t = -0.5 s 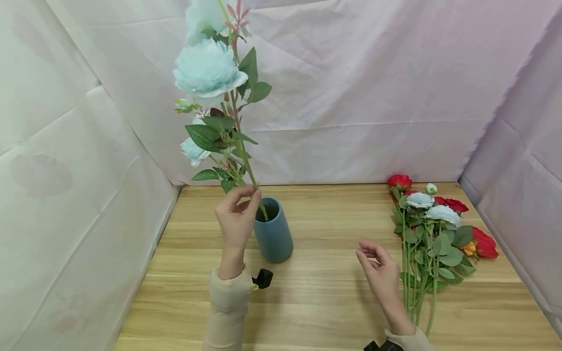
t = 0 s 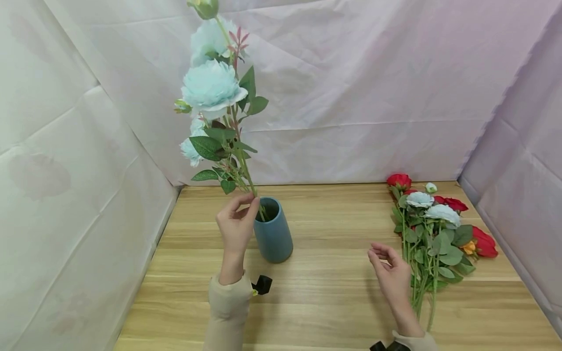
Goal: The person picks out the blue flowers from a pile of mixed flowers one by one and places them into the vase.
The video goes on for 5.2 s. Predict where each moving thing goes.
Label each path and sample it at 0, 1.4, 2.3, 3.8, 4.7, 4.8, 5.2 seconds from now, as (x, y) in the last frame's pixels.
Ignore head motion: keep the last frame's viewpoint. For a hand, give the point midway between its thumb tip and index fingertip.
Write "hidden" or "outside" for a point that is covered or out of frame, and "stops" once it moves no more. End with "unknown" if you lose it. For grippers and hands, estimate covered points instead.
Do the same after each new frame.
light blue artificial flower stem: (223, 105) (226, 129) (247, 166) (267, 173) stops
left hand: (256, 199) (256, 210) (259, 213) (255, 214) (257, 220) (259, 221) (265, 223)
right hand: (372, 250) (425, 264) (444, 274) (441, 283) (441, 280) stops

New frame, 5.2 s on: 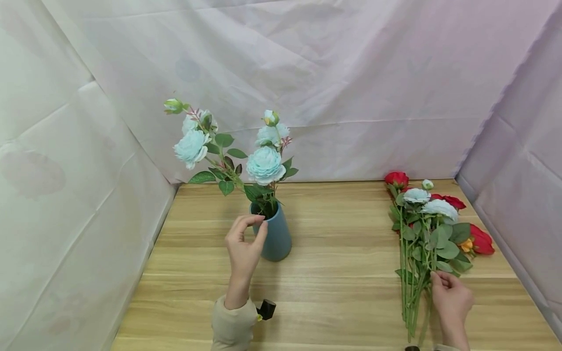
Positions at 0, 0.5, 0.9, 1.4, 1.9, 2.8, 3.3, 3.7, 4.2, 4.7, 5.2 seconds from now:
light blue artificial flower stem: (436, 227) (437, 224) (436, 219) (435, 209) (418, 196) (387, 186) (375, 177) (362, 174) (352, 172) (349, 169) (344, 167)
right hand: (440, 275) (441, 274) (437, 270) (435, 261) (419, 252) (394, 242) (382, 235) (371, 232) (361, 231) (356, 227) (350, 227)

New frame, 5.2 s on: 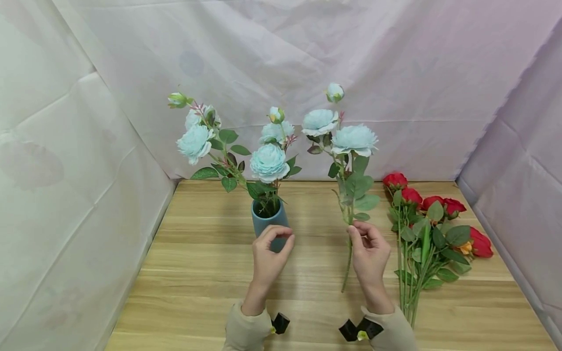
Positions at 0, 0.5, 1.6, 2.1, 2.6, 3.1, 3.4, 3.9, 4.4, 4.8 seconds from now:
light blue artificial flower stem: (349, 167) (339, 166) (322, 165) (317, 165) (317, 166) (317, 167) (317, 167) (318, 167) (318, 168) (308, 170)
left hand: (293, 237) (301, 238) (313, 244) (318, 248) (319, 252) stops
right hand: (353, 227) (343, 227) (326, 227) (323, 229) (321, 229) (320, 229) stops

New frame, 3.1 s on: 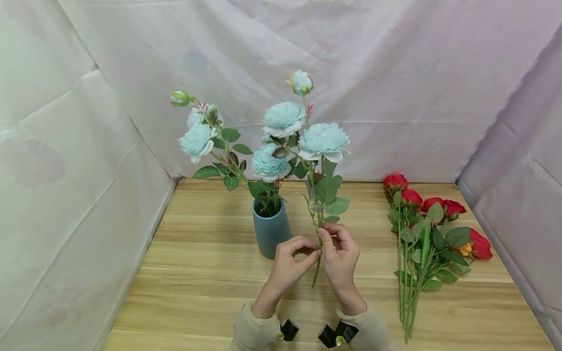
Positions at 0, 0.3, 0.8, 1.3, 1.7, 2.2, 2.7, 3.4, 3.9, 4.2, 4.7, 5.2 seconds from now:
light blue artificial flower stem: (319, 167) (319, 167) (319, 167) (319, 168) (309, 170) (298, 167) (279, 159) (252, 141) (230, 120) (220, 101) (208, 82) (208, 82)
left hand: (320, 253) (320, 253) (319, 253) (319, 253) (316, 252) (308, 248) (295, 241) (277, 228) (267, 213) (263, 202) (259, 189) (259, 183)
right hand: (321, 229) (321, 229) (321, 229) (320, 230) (318, 230) (316, 230) (312, 230) (301, 230) (295, 231) (291, 231) (287, 229) (285, 227)

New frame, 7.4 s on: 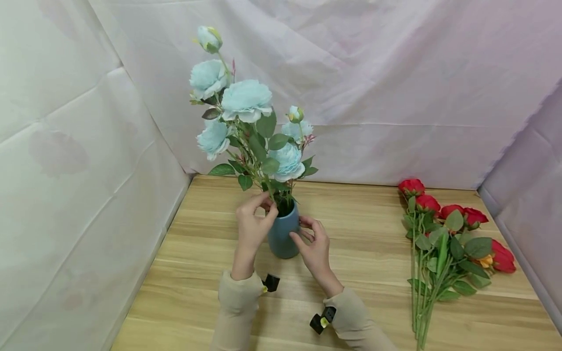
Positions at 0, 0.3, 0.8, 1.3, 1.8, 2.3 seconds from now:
light blue artificial flower stem: (245, 125) (250, 130) (247, 146) (253, 172) stops
left hand: (274, 200) (275, 205) (277, 211) (274, 213) (267, 223) (282, 235)

